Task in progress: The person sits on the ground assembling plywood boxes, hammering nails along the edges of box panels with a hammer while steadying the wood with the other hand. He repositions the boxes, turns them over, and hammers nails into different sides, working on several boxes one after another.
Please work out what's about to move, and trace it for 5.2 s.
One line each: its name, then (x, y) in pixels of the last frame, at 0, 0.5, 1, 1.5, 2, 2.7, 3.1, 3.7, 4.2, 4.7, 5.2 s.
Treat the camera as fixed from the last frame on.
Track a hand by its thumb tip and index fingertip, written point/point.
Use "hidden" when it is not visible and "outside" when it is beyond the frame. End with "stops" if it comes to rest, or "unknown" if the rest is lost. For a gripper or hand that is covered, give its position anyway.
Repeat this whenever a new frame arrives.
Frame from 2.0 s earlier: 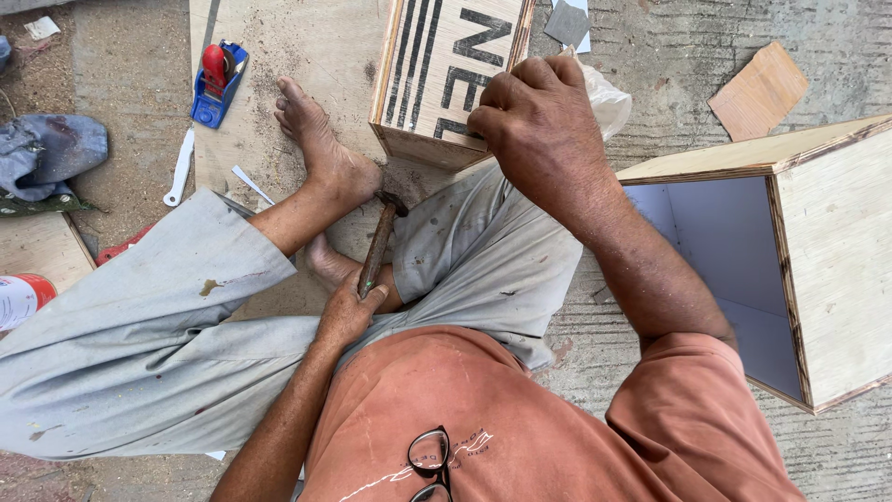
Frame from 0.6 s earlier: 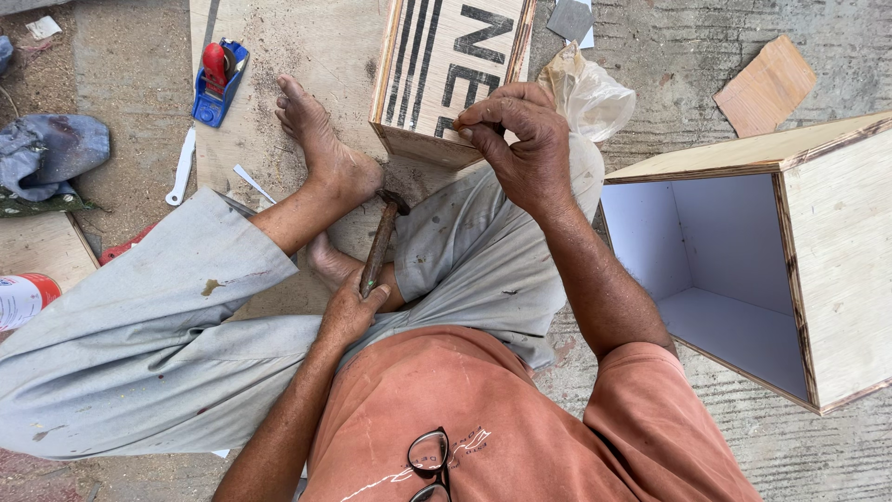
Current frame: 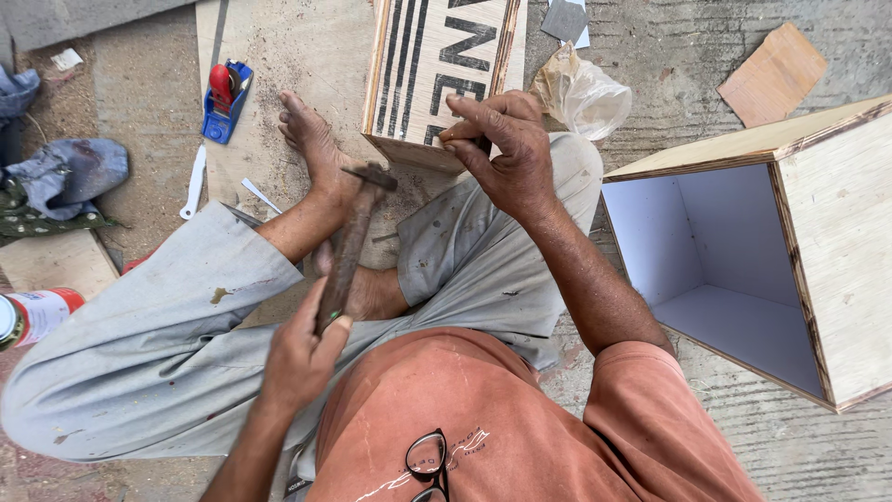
wooden-handled hammer: (350, 245) (373, 201) (373, 209) (374, 208) (362, 206) (339, 216) (377, 218) (250, 210) (336, 255) (370, 236) (389, 250)
left hand: (347, 319)/(335, 274) (346, 302)/(328, 230) (348, 301)/(331, 234) (339, 297)/(323, 233) (324, 300)/(313, 232) (318, 327)/(307, 281) (330, 312)/(321, 258) (299, 330)/(295, 289) (323, 321)/(315, 262) (343, 304)/(330, 260) (392, 288)/(390, 289)
right hand: (446, 142)/(451, 102) (444, 144)/(455, 84) (446, 146)/(460, 90) (470, 127)/(492, 74) (475, 135)/(491, 74) (475, 136)/(493, 75) (476, 136)/(495, 75) (474, 137)/(493, 76) (473, 137)/(494, 78) (471, 141)/(497, 82) (455, 155)/(481, 97)

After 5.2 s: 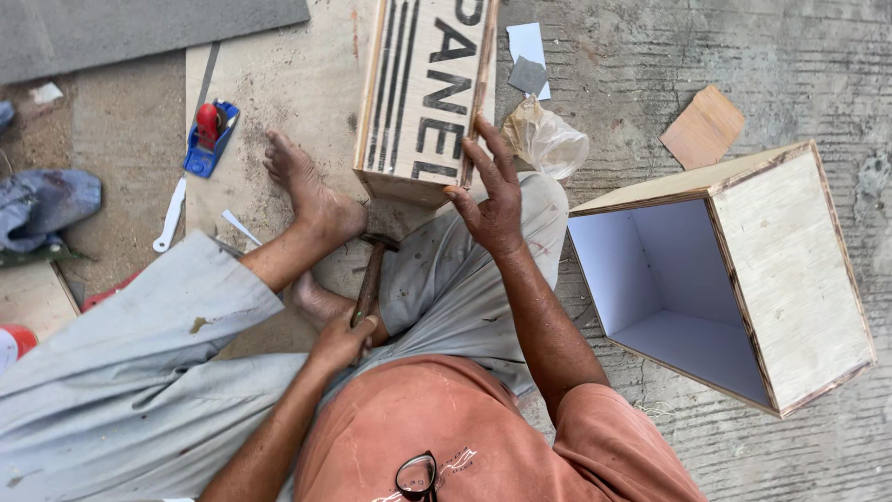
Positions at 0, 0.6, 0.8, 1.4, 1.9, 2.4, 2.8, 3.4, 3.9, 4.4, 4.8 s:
wooden-handled hammer: (371, 282) (369, 308) stops
plywood box printed PANEL: (425, 95) (424, 98) (423, 102) (427, 112) (432, 108) (432, 68) (442, 84) (482, 98) (478, 91) (482, 101) (476, 101)
left hand: (373, 319)/(370, 321) (370, 178)/(355, 138) (363, 178)/(355, 137) (370, 183)/(366, 144) (361, 184)/(365, 149) (363, 179)/(362, 147) (375, 191)/(381, 158) (449, 200)/(449, 163) (469, 202)/(466, 149) (452, 200)/(454, 157) (436, 198)/(434, 154)
right hand: (440, 191)/(463, 140) (446, 194)/(463, 142) (447, 193)/(464, 140) (446, 201)/(460, 144) (479, 193)/(496, 143) (467, 83)/(494, 51) (487, 91)/(503, 59) (555, 100)/(549, 80) (563, 101)/(550, 78) (552, 108)/(551, 86) (532, 116)/(537, 80)

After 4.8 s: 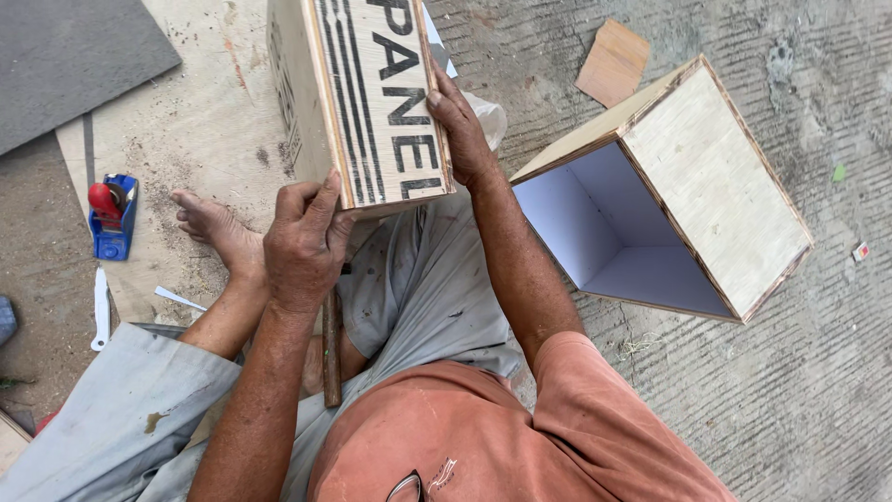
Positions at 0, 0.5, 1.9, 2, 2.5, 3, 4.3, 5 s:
plywood box printed PANEL: (365, 103) (361, 105) (375, 108) (375, 111) (357, 128) (305, 139) (300, 197) (300, 197)
plywood box with white lining: (662, 198) (662, 198) (671, 205) (671, 202) (667, 206) (667, 213) (756, 223) (597, 219)
left hand: (358, 212)/(338, 169) (352, 216)/(329, 176) (360, 216)/(339, 177) (357, 214)/(339, 175) (330, 216)/(305, 185) (274, 240)/(246, 205) (545, 262)/(536, 202) (515, 293)/(510, 243)
right hand: (433, 100)/(431, 61) (442, 185)/(442, 129) (629, 181)/(611, 159) (646, 186)/(628, 153) (660, 175)/(647, 151) (653, 176)/(640, 153) outside (882, 347)/(815, 253)

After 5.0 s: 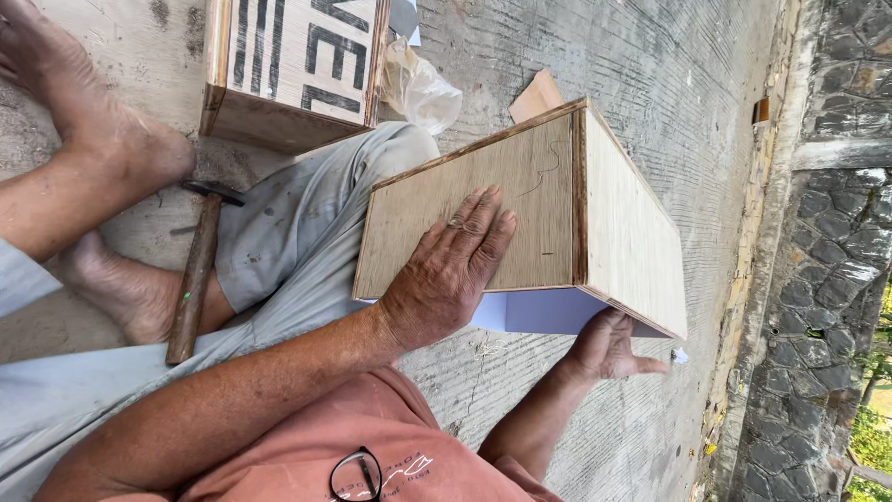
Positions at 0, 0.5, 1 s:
plywood box with white lining: (537, 223) (517, 264) (521, 262)
left hand: (482, 264)/(504, 213) (463, 335)/(468, 250) (397, 266)/(381, 210)
right hand: (675, 367)/(657, 295) (661, 322)/(643, 292) (659, 327)/(637, 293)

